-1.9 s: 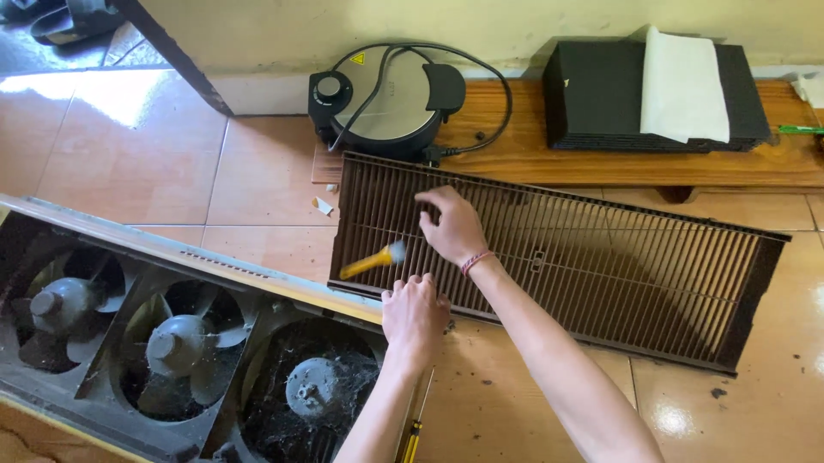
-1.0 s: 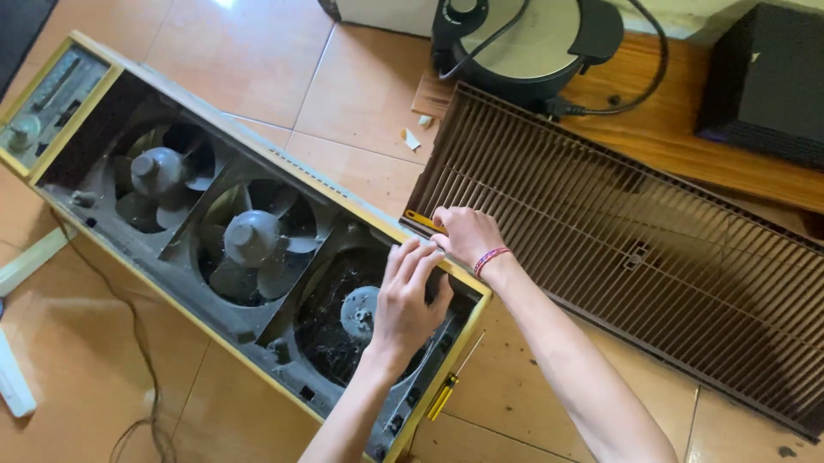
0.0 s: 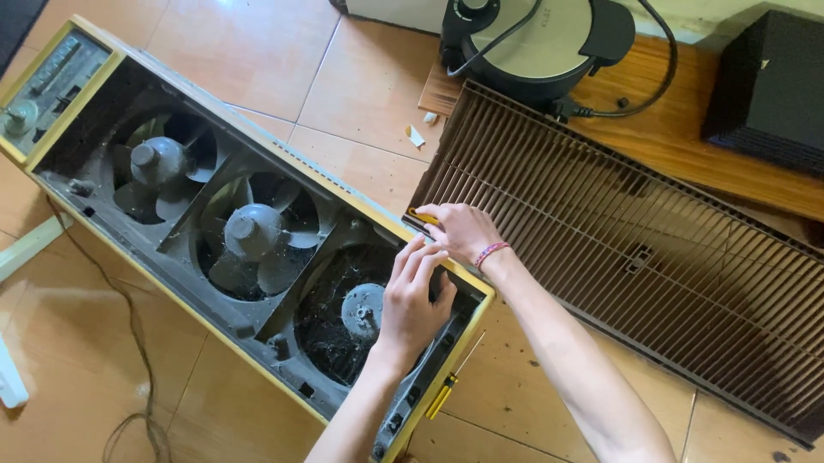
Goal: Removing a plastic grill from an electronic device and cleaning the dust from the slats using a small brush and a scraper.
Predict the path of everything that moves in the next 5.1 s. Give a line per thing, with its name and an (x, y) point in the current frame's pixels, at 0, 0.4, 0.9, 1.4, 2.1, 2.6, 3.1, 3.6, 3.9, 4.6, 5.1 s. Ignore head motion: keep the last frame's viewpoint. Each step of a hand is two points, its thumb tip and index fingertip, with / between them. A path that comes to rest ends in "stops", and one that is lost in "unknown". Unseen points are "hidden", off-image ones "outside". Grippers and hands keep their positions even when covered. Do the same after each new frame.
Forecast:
small yellow-handled brush: (429, 219) (421, 216) (466, 186) (475, 158) (466, 124) (437, 191) (468, 181) (521, 178) (493, 256) (549, 290) (553, 296)
left hand: (450, 274)/(449, 252) (451, 275)/(448, 250) (446, 274)/(448, 250) (446, 273)/(446, 251) (445, 273)/(446, 251) (444, 273)/(446, 252) (444, 275)/(446, 253) (443, 276)/(446, 253) (441, 275)/(444, 252) (447, 279)/(452, 256) (474, 292)/(492, 274)
right hand: (430, 225)/(420, 214) (420, 225)/(421, 217) (464, 174)/(471, 163) (477, 159)/(472, 152) (465, 151)/(458, 137) (440, 199)/(429, 190) (478, 192)/(468, 182) (527, 196)/(515, 182) (502, 252)/(490, 249) (562, 273)/(548, 282) (572, 279)/(553, 285)

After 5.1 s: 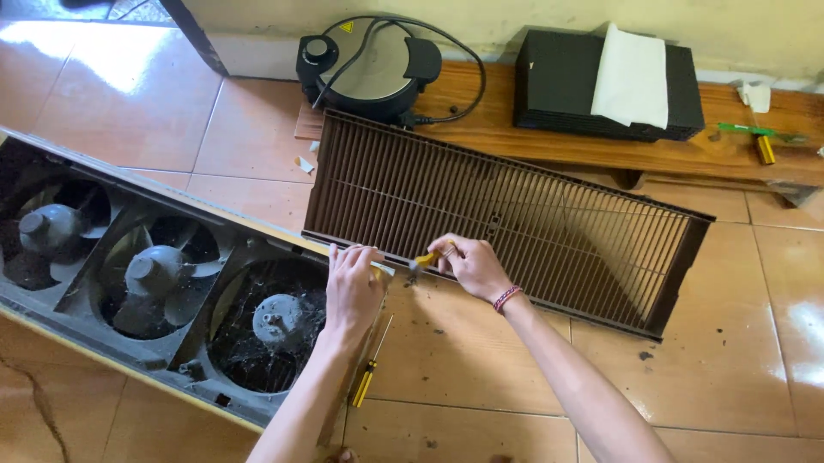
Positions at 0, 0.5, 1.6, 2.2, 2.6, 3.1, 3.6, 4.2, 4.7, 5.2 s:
brown slatted plastic grill: (500, 223) (500, 223) (508, 225) (542, 218) (588, 234) (564, 254) (583, 261) (582, 263) (580, 265) (605, 263)
small yellow-handled brush: (426, 260) (405, 252) (512, 216) (559, 224) (598, 286) (587, 347) (597, 350) (592, 358) (598, 370) (627, 363)
left hand: (373, 278)/(382, 258) (376, 269)/(386, 262) (376, 270)/(391, 263) (385, 278)/(395, 266) (470, 231)/(465, 241) (472, 264)/(461, 272) (493, 277)/(483, 279) (493, 282)/(481, 287) (494, 292)/(474, 305) (508, 325)/(505, 314)
right hand: (438, 243)/(428, 252) (418, 249)/(410, 253) (542, 149)/(518, 172) (568, 174)/(561, 195) (614, 238)/(613, 257) (597, 291)/(594, 307) (610, 305)/(619, 327) (602, 306)/(610, 330) (605, 306)/(595, 325) (632, 308)/(634, 334)

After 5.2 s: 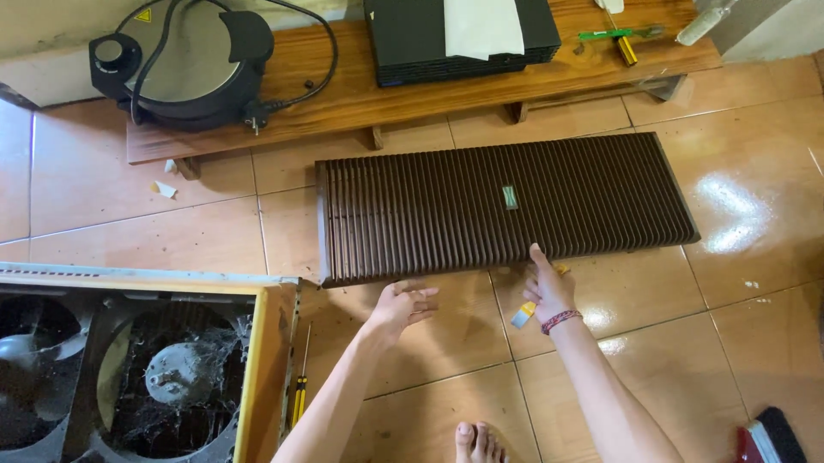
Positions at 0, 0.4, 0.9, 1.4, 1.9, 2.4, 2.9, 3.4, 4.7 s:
brown slatted plastic grill: (505, 206) (517, 199) (519, 196) (534, 187) (541, 179) (552, 173) (539, 168) (547, 159) (554, 127)
small yellow-handled brush: (537, 300) (547, 293) (515, 313) (518, 306) (514, 264) (610, 265) (583, 265) (609, 233) (520, 188)
left hand: (422, 296)/(420, 284) (380, 281)/(377, 283) (383, 273)/(382, 273) (361, 248)/(380, 255) (346, 235)/(372, 234) (332, 225)/(360, 228) (324, 219)/(350, 222) (329, 205)/(354, 209) (319, 164)/(336, 169)
right hand: (531, 246)/(538, 270) (555, 238)/(557, 259) (522, 248)/(508, 267) (533, 266)/(513, 266) (534, 276)/(529, 266) (618, 278)/(620, 278) (597, 288)/(595, 277) (613, 252)/(616, 253) (528, 211)/(531, 210)

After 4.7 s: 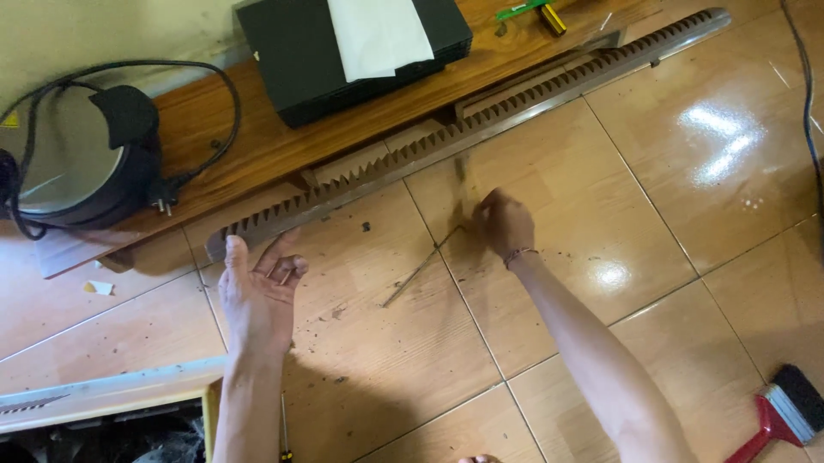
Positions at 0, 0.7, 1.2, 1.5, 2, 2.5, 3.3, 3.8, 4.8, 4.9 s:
brown slatted plastic grill: (470, 131) (470, 142) (461, 136) (470, 146) (477, 142) (472, 143) (471, 147) (480, 151) (494, 159) (493, 164)
small yellow-handled brush: (469, 190) (371, 247) (395, 249) (397, 305) (410, 302) (375, 297) (330, 305) (374, 328) (570, 303) (614, 289)
left hand: (222, 243)/(248, 239) (233, 247)/(249, 247) (239, 250)/(257, 247) (248, 254)/(269, 248) (254, 253)/(277, 242) (254, 255)/(275, 251) (255, 252)/(278, 254) (276, 262)/(295, 265) (292, 265)/(304, 275) (294, 271)/(305, 280)
right hand: (483, 211)/(486, 210) (389, 258)/(393, 258) (398, 276)/(408, 279) (418, 327)/(422, 326) (437, 316)/(440, 312) (402, 311)/(408, 311) (342, 317)/(351, 316) (393, 356)/(402, 357) (576, 337)/(578, 339) (608, 320)/(616, 322)

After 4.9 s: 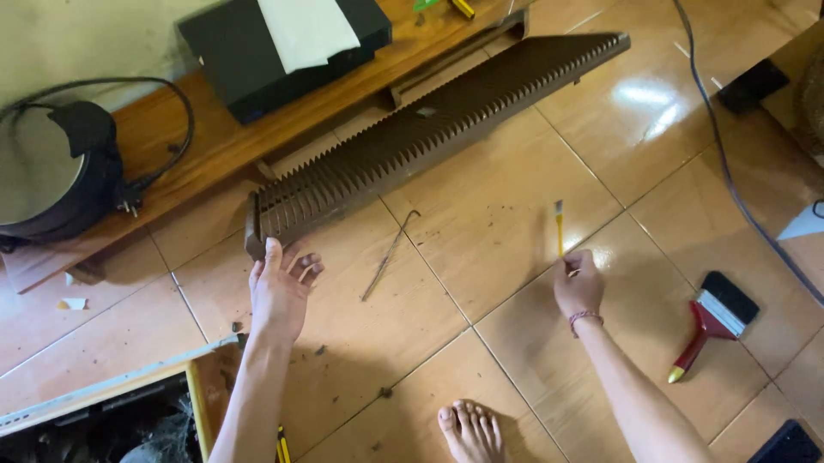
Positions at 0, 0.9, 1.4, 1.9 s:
small yellow-handled brush: (560, 234) (442, 283) (433, 249) (422, 290)
right hand: (558, 262)/(565, 263) (453, 295)/(453, 290) (447, 274)/(454, 273) (449, 305)/(453, 312)

